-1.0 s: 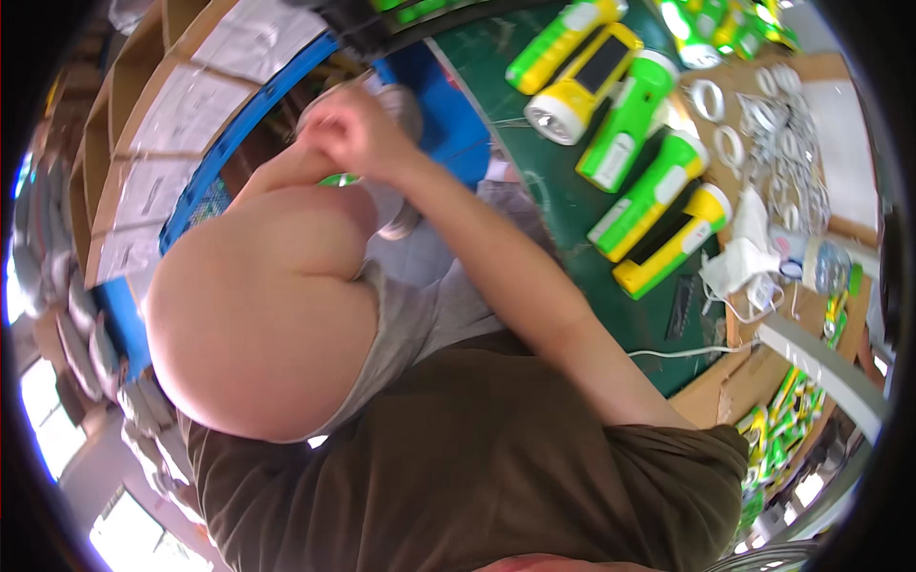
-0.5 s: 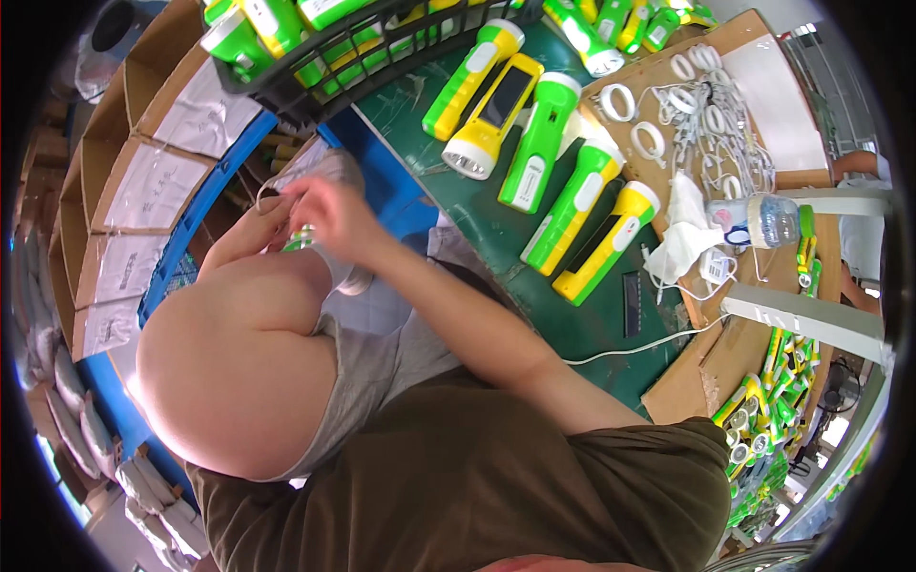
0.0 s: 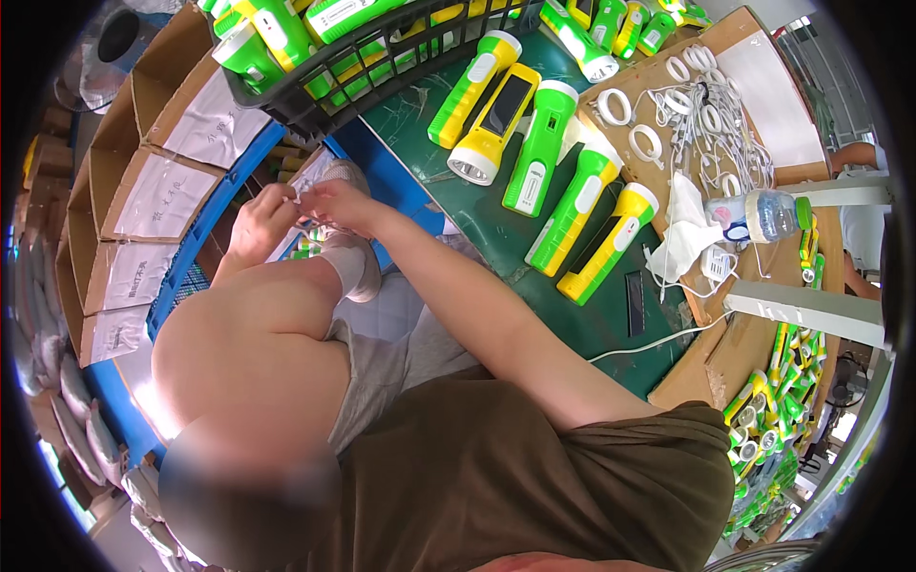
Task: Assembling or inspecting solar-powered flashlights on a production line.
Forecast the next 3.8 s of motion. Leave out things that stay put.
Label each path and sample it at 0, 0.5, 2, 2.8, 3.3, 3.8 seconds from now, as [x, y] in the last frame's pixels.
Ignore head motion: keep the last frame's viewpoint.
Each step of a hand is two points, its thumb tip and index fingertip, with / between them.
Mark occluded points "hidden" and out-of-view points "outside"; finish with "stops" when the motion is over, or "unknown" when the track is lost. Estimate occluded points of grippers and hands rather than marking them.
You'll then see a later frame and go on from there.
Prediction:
left hand: [297, 218]/[293, 212] [269, 273]/[263, 263] [317, 220]/[327, 212] [313, 267]/[312, 260] [219, 188]/[227, 189] [619, 24]/outside
right hand: [299, 196]/[298, 213] [408, 224]/[411, 222] [349, 222]/[355, 217] [345, 220]/[350, 212] [380, 299]/[392, 238] [627, 19]/[669, 24]

